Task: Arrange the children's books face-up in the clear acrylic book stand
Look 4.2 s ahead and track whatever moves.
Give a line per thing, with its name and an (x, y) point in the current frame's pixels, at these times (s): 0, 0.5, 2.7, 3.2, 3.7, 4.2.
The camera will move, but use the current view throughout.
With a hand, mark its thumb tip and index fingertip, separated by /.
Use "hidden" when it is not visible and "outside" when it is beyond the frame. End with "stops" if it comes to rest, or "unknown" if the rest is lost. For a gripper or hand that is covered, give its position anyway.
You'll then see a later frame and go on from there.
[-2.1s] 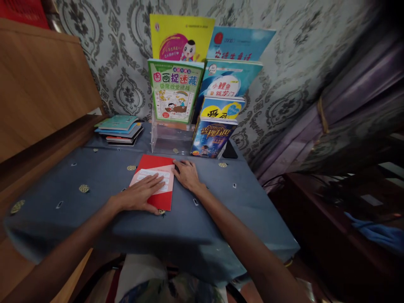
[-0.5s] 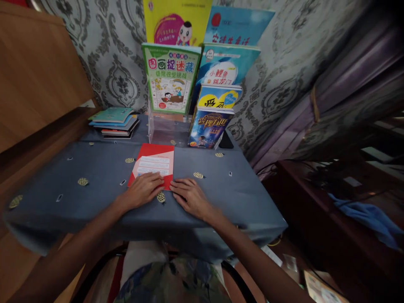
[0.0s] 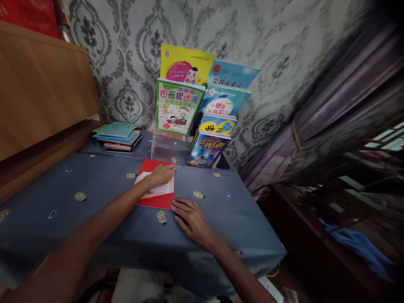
red and pink picture puzzle book: (155, 183) (155, 183) (177, 205) (179, 148) (180, 97) (183, 101)
left hand: (173, 174)/(175, 172) (155, 172)/(158, 164) (149, 203)/(157, 192) (160, 149)/(166, 145) (162, 99)/(166, 98) (161, 105)/(159, 99)
right hand: (174, 216)/(166, 207) (175, 215)/(166, 206) (197, 203)/(190, 194) (197, 142)/(188, 142) (197, 97)/(193, 97) (202, 99)/(202, 99)

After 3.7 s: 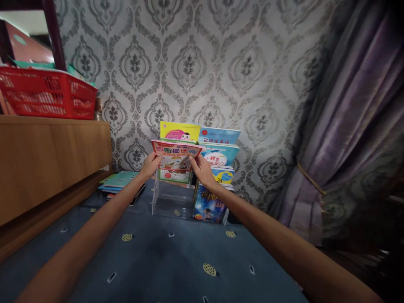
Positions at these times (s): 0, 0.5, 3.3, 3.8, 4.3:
left hand: (161, 157)/(164, 156) (161, 160)/(159, 155) (162, 146)/(165, 150) unknown
right hand: (189, 156)/(187, 155) (195, 156)/(196, 155) (185, 170)/(186, 164) stops

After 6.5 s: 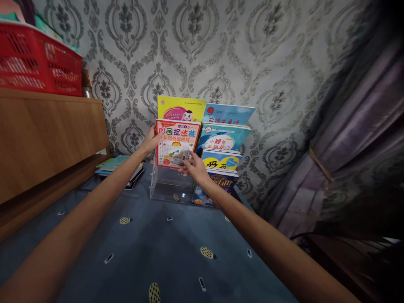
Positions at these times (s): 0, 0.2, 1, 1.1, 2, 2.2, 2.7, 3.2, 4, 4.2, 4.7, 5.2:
teal paperback book: (116, 162) (116, 162) (116, 162) (116, 162) (116, 162) (117, 162) (113, 185) (110, 193) (122, 240) (134, 248) (163, 246) (164, 245)
right hand: (184, 161)/(187, 149) (183, 164)/(187, 151) (170, 223)/(166, 209) (170, 227)/(164, 216) (168, 228)/(163, 229) (167, 227)/(162, 227) (168, 229)/(161, 230) (167, 230)/(161, 231) (169, 231)/(162, 226) (170, 231)/(164, 222) (176, 230)/(173, 219) (175, 230)/(171, 217)

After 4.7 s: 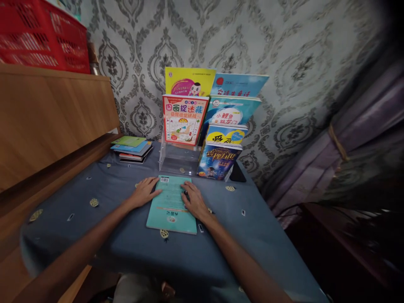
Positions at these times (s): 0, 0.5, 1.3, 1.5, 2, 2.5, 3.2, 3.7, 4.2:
left hand: (160, 190)/(160, 180) (115, 173)/(112, 170) (159, 184)/(164, 179) (161, 183)/(165, 179) (161, 183)/(165, 179) (172, 186)/(176, 178) (188, 204)/(195, 193) (189, 214)/(198, 204) (189, 235)/(202, 222)
right hand: (182, 194)/(180, 186) (182, 194)/(179, 185) (161, 185)/(158, 175) (165, 185)/(163, 175) (183, 185)/(180, 177) (190, 176)/(186, 172) (190, 174)/(185, 171) (189, 176)/(184, 172) (188, 177)/(183, 173)

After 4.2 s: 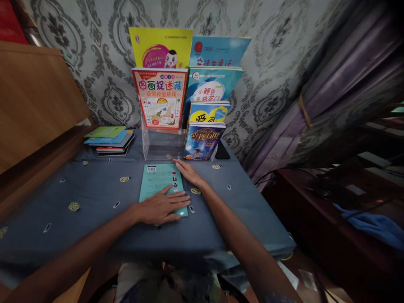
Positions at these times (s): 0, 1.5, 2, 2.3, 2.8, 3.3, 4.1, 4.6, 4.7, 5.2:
left hand: (181, 219)/(193, 203) (167, 240)/(172, 212) (155, 236)/(149, 207) (147, 233)/(146, 210) (148, 232)/(149, 211) (143, 221)/(143, 204) (184, 200)/(182, 187) (181, 192)/(179, 190) (181, 191)/(179, 190) (183, 189)/(179, 189)
right hand: (175, 163)/(170, 159) (171, 193)/(169, 179) (161, 212)/(148, 201) (144, 207)/(135, 199) (155, 175)/(152, 167) (177, 172)/(174, 167) (194, 174)/(187, 175) (195, 172)/(189, 175) (196, 172)/(189, 174) (199, 170)/(190, 173)

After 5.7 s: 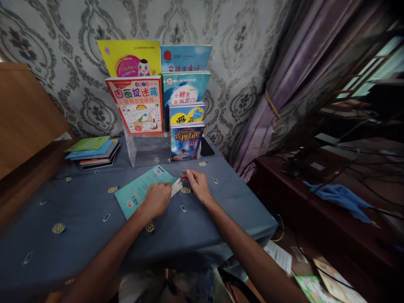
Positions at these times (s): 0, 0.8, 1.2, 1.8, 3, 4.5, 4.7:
left hand: (167, 189)/(168, 191) (173, 192)/(170, 192) (163, 179)/(165, 173) (168, 178)/(167, 173) (173, 182)/(171, 185) (152, 189)/(150, 179) (152, 188)/(150, 179)
right hand: (186, 169)/(179, 172) (179, 177)/(181, 188) (179, 178)/(179, 188) (177, 178)/(173, 180) (184, 172)/(177, 168) (156, 180)/(153, 173) (157, 182)/(153, 174)

